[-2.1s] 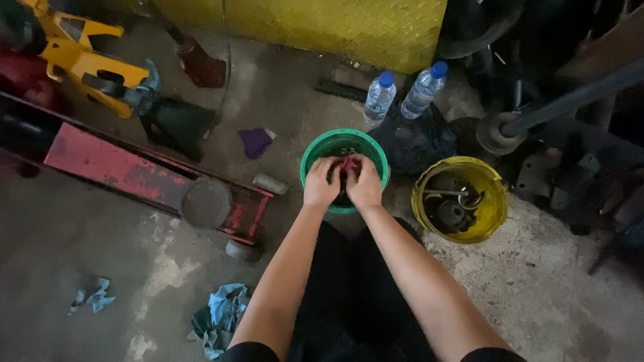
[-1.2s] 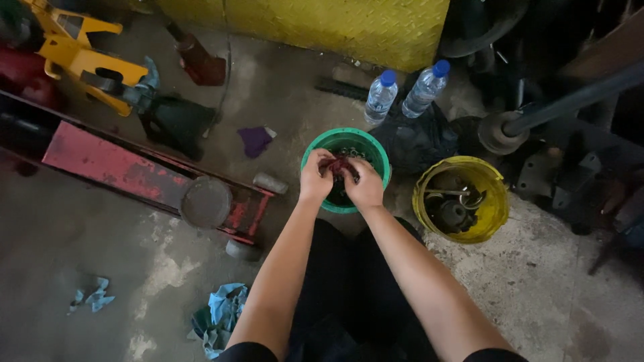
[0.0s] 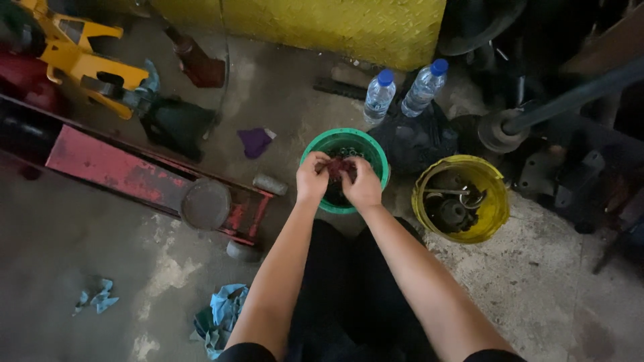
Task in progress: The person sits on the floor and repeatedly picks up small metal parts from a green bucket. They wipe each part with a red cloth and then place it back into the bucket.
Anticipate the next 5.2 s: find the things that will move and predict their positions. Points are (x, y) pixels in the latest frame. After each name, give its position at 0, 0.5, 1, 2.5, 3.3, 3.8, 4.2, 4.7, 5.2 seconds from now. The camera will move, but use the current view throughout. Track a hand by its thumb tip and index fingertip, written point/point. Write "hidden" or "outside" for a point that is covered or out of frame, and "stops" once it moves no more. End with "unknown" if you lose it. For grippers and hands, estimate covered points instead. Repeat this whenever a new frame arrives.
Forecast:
red cloth: (338, 168) (343, 173) (344, 172) (340, 172) (349, 168) (354, 165) (350, 168) (341, 168) (343, 166)
small metal nut: (326, 166) (340, 164) (337, 166) hidden (337, 166) hidden hidden hidden hidden
right hand: (342, 172)/(348, 160) (351, 172)/(352, 164) (349, 173)/(347, 164) (348, 171)/(347, 162) (356, 168)/(358, 157) (359, 175)/(369, 157) (355, 174)/(360, 160) (346, 172)/(352, 160) (346, 169)/(353, 159)

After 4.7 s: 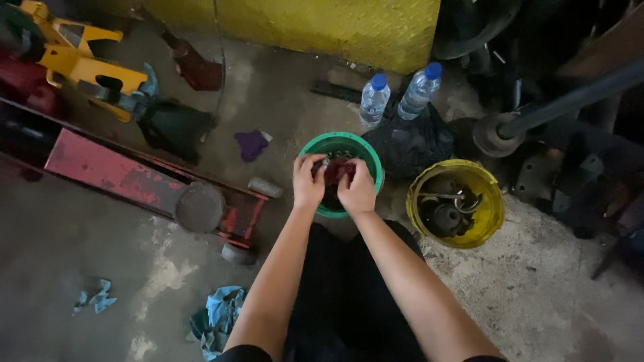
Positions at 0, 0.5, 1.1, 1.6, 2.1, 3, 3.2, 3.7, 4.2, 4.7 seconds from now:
right hand: (344, 173)/(350, 161) (344, 170)/(351, 160) (338, 172)/(340, 160) (342, 174)/(345, 168) (340, 175)/(344, 172) (338, 178)/(337, 169) (344, 180)/(342, 175) (340, 176)/(338, 166) (343, 179)/(340, 173) (343, 182)/(339, 175)

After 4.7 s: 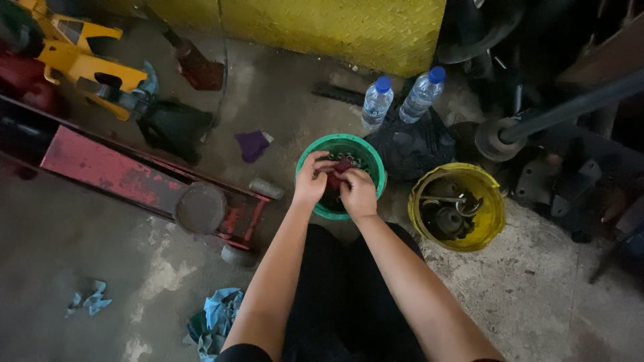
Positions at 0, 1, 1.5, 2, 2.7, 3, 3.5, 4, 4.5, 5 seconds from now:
red cloth: (339, 173) (354, 173) (354, 175) (336, 194) (330, 202) (333, 221) (359, 240) (366, 270) (369, 250) (381, 241)
small metal nut: hidden hidden (336, 173) hidden hidden hidden (357, 221) (334, 274) (342, 252) (349, 233)
left hand: (322, 175)/(327, 154) (330, 185)/(331, 171) (334, 174)/(331, 161) (323, 203)/(313, 184) (321, 203)/(318, 192) (328, 212)/(328, 204) (348, 226)/(346, 215) (367, 263)/(370, 256) (364, 249)/(363, 235) (338, 233)/(335, 217)
right hand: (344, 183)/(340, 176) (356, 179)/(360, 169) (360, 172)/(364, 167) (345, 203)/(350, 187) (335, 210)/(331, 202) (338, 212)/(334, 210) (375, 237)/(366, 231) (385, 243)/(377, 236) (384, 242)/(377, 235) (405, 237)/(398, 229)

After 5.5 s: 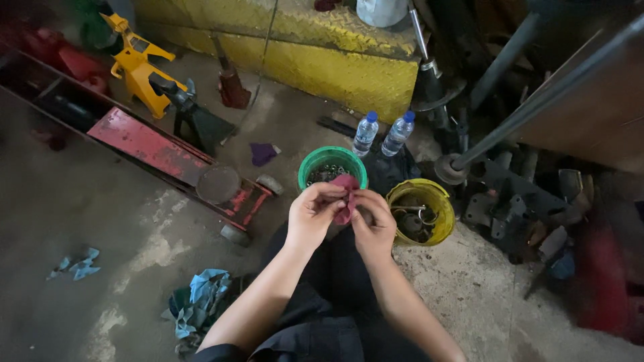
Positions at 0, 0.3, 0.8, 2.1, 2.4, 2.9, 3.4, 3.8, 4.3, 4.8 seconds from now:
red cloth: (343, 197) (348, 212) (343, 199) (346, 205) (339, 215) (342, 213) (346, 222) (341, 220) (336, 224) (332, 227)
left hand: (341, 204)/(339, 191) (334, 206)/(345, 200) (334, 200)/(335, 191) (331, 211)/(330, 205) (334, 215)/(335, 214) (332, 212)/(332, 209) (314, 195)/(313, 191) (318, 180)/(318, 177) (320, 176)/(321, 167) (320, 172)/(320, 168)
right hand: (350, 209)/(353, 201) (355, 215)/(344, 200) (350, 204)/(347, 199) (345, 214)/(351, 206) (346, 219)/(348, 209) (349, 216)/(350, 213) (361, 228)/(356, 217) (351, 228)/(349, 213) (349, 227)/(344, 218) (345, 231)/(342, 224)

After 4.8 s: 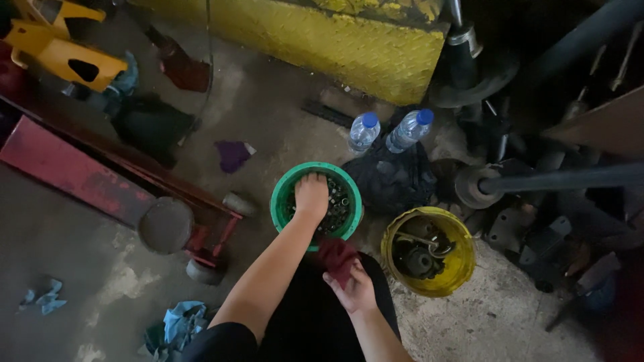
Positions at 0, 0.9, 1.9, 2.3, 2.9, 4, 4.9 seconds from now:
red cloth: (337, 258) (335, 258) (345, 308) (349, 320) (346, 306) (358, 288) (366, 310)
small metal nut: hidden (316, 248) (338, 303) (340, 322) (339, 305) (340, 312) (341, 324)
left hand: (321, 186)/(320, 180) (315, 254)/(313, 237) (333, 310)/(337, 293) (334, 328)/(336, 316) (333, 311)/(342, 291) (338, 320)/(336, 300) (335, 333)/(333, 302)
right hand: (352, 266)/(348, 253) (344, 261)/(339, 247) (347, 296)/(341, 289) (353, 318)/(352, 309) (352, 298)/(339, 287) (351, 306)/(356, 291) (363, 330)/(361, 314)

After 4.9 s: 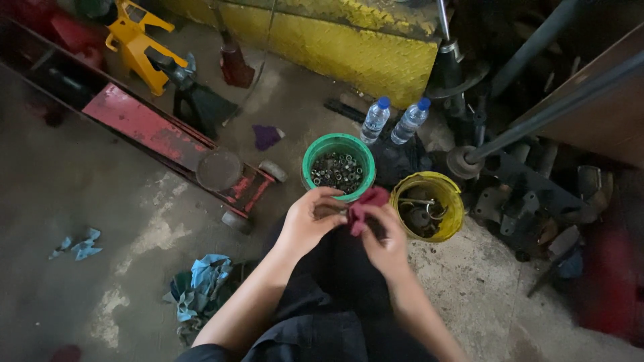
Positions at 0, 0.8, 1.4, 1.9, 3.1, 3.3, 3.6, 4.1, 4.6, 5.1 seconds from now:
red cloth: (366, 208) (352, 213) (353, 215) (352, 214) (342, 217) (340, 218) (340, 217) (343, 212) (356, 211) (347, 225)
small metal nut: (346, 213) (336, 219) (316, 198) hidden hidden hidden hidden hidden hidden hidden
small metal nut: hidden hidden hidden hidden hidden hidden (335, 164) (338, 175) (329, 194) (340, 213)
left hand: (341, 220)/(341, 195) (327, 222)/(340, 200) (318, 204)/(322, 190) (327, 173)/(331, 162) (336, 169)/(336, 153) (331, 163)/(333, 153) (332, 164)/(334, 158) (334, 175)/(338, 169) (325, 195)/(329, 189) (335, 215)/(338, 201)
right hand: (363, 227)/(362, 209) (349, 231)/(345, 218) (361, 219)/(350, 205) (365, 215)/(352, 201) (354, 215)/(340, 204) (353, 215)/(338, 208) (350, 213)/(338, 205) (353, 209)/(340, 203) (364, 210)/(352, 201) (352, 220)/(355, 207)

